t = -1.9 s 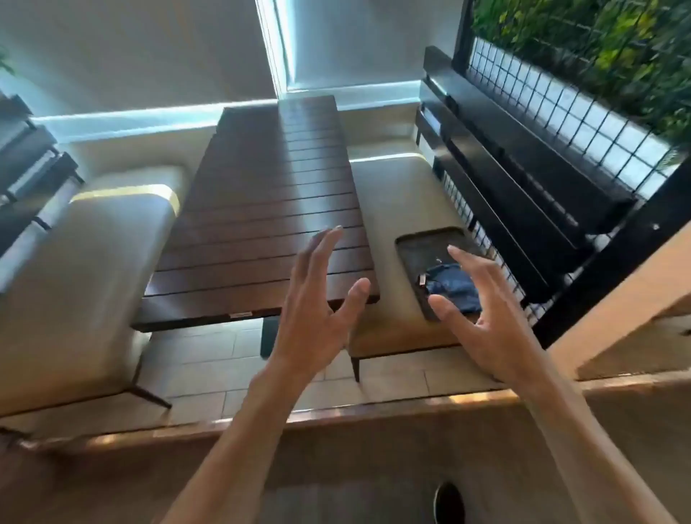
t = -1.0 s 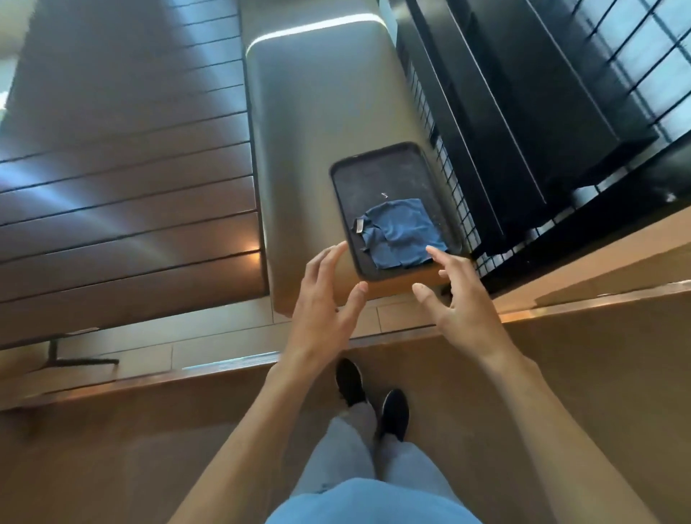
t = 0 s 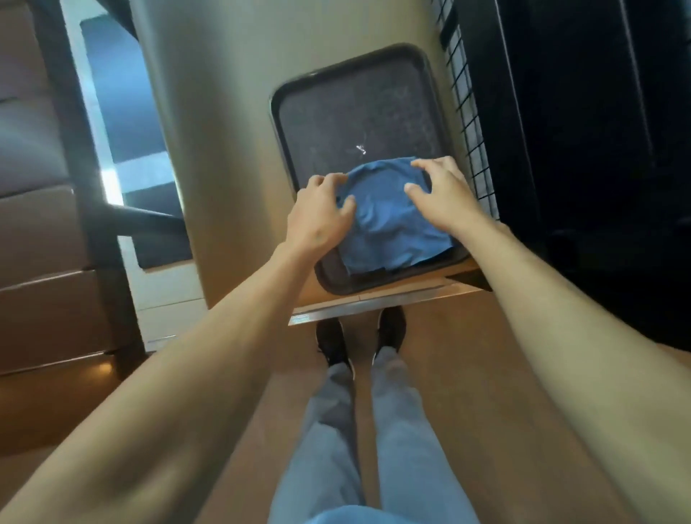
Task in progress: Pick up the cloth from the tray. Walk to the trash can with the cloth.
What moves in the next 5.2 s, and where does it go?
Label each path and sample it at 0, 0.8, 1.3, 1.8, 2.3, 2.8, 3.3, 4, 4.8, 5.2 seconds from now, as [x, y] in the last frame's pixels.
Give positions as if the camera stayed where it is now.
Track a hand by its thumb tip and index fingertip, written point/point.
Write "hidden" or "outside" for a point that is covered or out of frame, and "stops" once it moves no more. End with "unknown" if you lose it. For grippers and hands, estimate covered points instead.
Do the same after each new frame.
blue cloth: [389, 214] [384, 232] [408, 255] [422, 265] [155, 496] outside outside outside outside outside
left hand: [350, 194]/[344, 176] [350, 228]/[348, 219] [356, 254]/[356, 242] [229, 360]/[253, 278] unknown
right hand: [408, 184]/[414, 164] [417, 213]/[407, 205] [453, 238]/[450, 230] [598, 218]/[614, 183] unknown

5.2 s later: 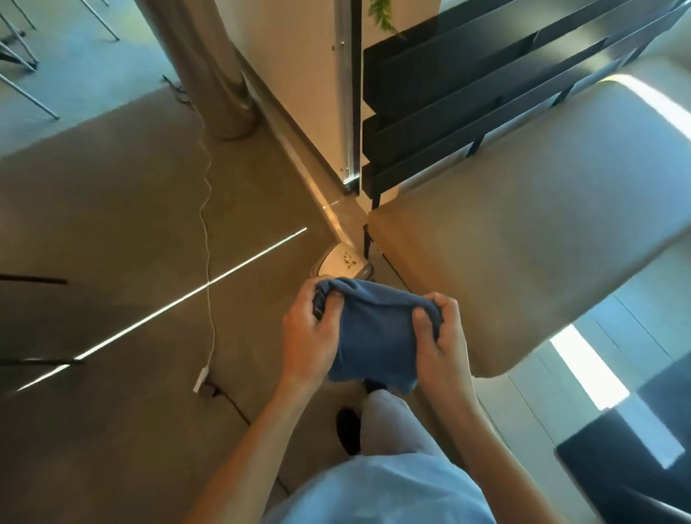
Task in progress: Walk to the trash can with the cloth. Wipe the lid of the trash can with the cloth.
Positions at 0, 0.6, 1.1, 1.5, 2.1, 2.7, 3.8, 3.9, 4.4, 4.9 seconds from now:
blue cloth: [376, 332] [353, 211] [353, 178] [320, 183] [274, 225] [275, 210] [325, 233] [331, 234] [328, 254] [342, 248]
left hand: [339, 287]/[344, 282] [330, 182]/[334, 177] [348, 153]/[353, 146] [326, 159]/[333, 152] [280, 210]/[294, 201] [273, 210]/[287, 201] [321, 237]/[329, 227] [325, 238]/[334, 228] [324, 262]/[330, 258] [344, 247]/[353, 242]
right hand: [417, 309]/[416, 300] [387, 201]/[386, 192] [386, 181]/[385, 172] [349, 194]/[349, 186] [300, 227]/[303, 225] [283, 206]/[291, 207] [354, 261]/[355, 256] [362, 260]/[364, 257] stops

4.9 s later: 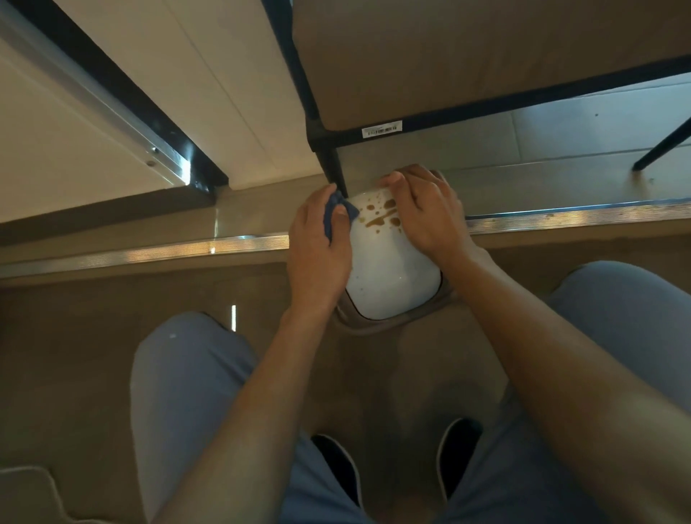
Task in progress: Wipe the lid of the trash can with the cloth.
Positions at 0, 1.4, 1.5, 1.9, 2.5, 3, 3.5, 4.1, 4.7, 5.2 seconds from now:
blue cloth: [335, 219] [339, 241] [343, 270] [337, 223] [338, 217] [332, 217] [342, 248] [341, 255] [340, 240] [343, 280]
left hand: [338, 207]/[332, 185] [350, 246]/[337, 213] [369, 284]/[352, 245] [339, 205]/[331, 183] [339, 208]/[327, 182] [338, 200]/[331, 181] [355, 259]/[347, 223] [361, 268]/[356, 245] [358, 244]/[349, 223] [368, 296]/[358, 258]

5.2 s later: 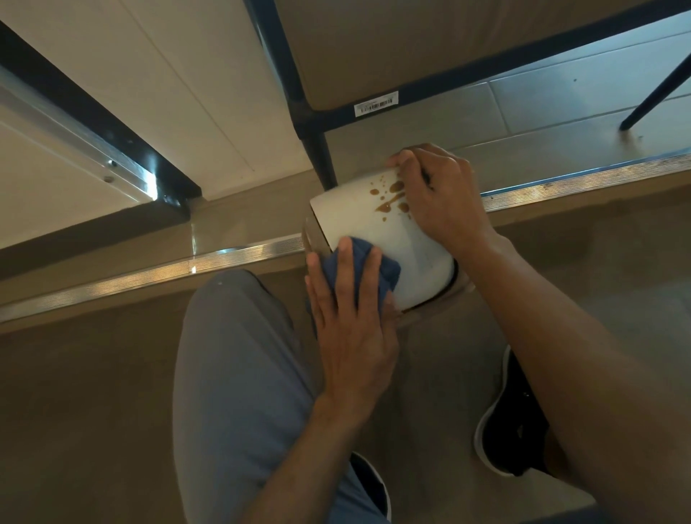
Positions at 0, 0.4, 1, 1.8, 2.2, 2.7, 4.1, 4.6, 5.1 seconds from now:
blue cloth: [355, 279] [335, 226] [340, 217] [350, 279] [358, 262] [354, 283] [348, 250] [339, 247] [332, 216]
left hand: [386, 293]/[370, 252] [345, 231]/[325, 198] [342, 218]/[332, 187] [379, 306]/[375, 265] [378, 282]/[373, 251] [389, 303]/[395, 278] [360, 274]/[354, 231] [356, 270]/[341, 229] [336, 225]/[327, 195]

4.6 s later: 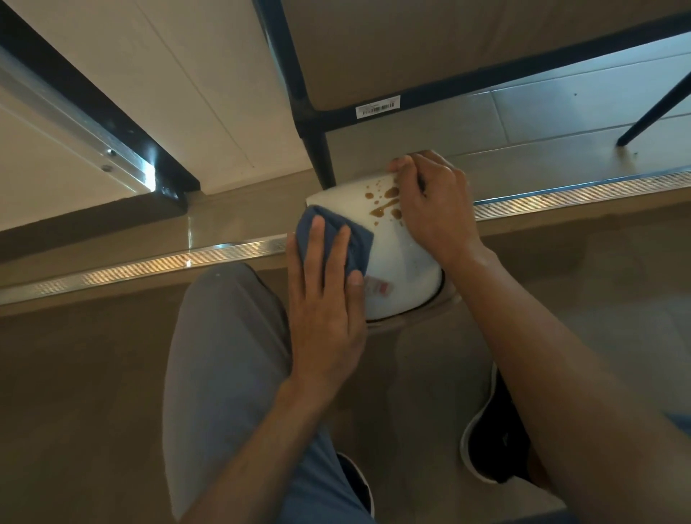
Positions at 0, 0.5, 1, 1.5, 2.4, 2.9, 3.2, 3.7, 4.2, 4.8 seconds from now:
blue cloth: [335, 246] [329, 215] [342, 199] [349, 202] [346, 190] [357, 191] [355, 186] [354, 192] [347, 163] [362, 210]
left hand: [350, 270]/[337, 229] [333, 224]/[325, 194] [356, 175]/[365, 171] [391, 154]/[399, 155] [384, 153]/[391, 163] [400, 158]/[406, 151] [370, 181]/[387, 162] [367, 190]/[383, 167] [341, 169]/[362, 143] [369, 211]/[380, 191]
right hand: [408, 158]/[389, 173] [411, 159]/[390, 173] [417, 158]/[391, 168] [436, 140]/[418, 125] [452, 151]/[433, 147] [452, 149]/[431, 149] [450, 151]/[430, 150] stops

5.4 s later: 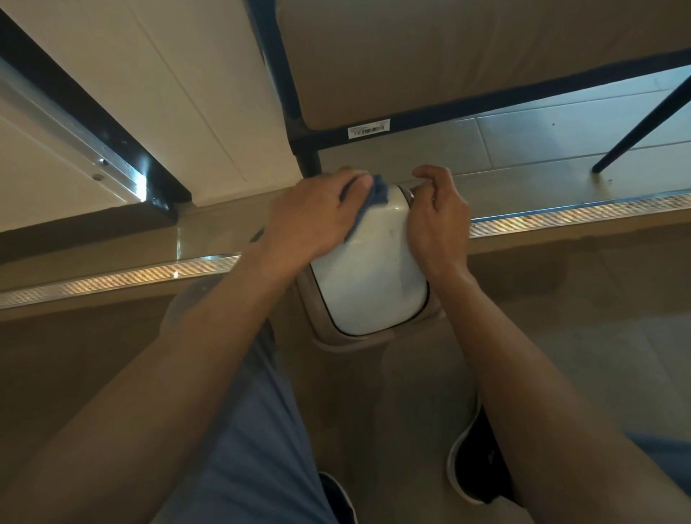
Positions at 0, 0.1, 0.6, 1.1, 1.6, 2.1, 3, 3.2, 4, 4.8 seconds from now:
blue cloth: [344, 203] [345, 209] [349, 207] [356, 204] [357, 205] [351, 208] [357, 208] [343, 209] [357, 209] [332, 205]
left hand: [368, 176]/[370, 169] [397, 194]/[398, 172] [398, 190]/[399, 167] [396, 183]/[393, 167] [399, 181]/[395, 164] [387, 188]/[383, 169] [395, 204]/[393, 173] [356, 211]/[358, 182] [395, 213]/[394, 181] [368, 179]/[358, 174]

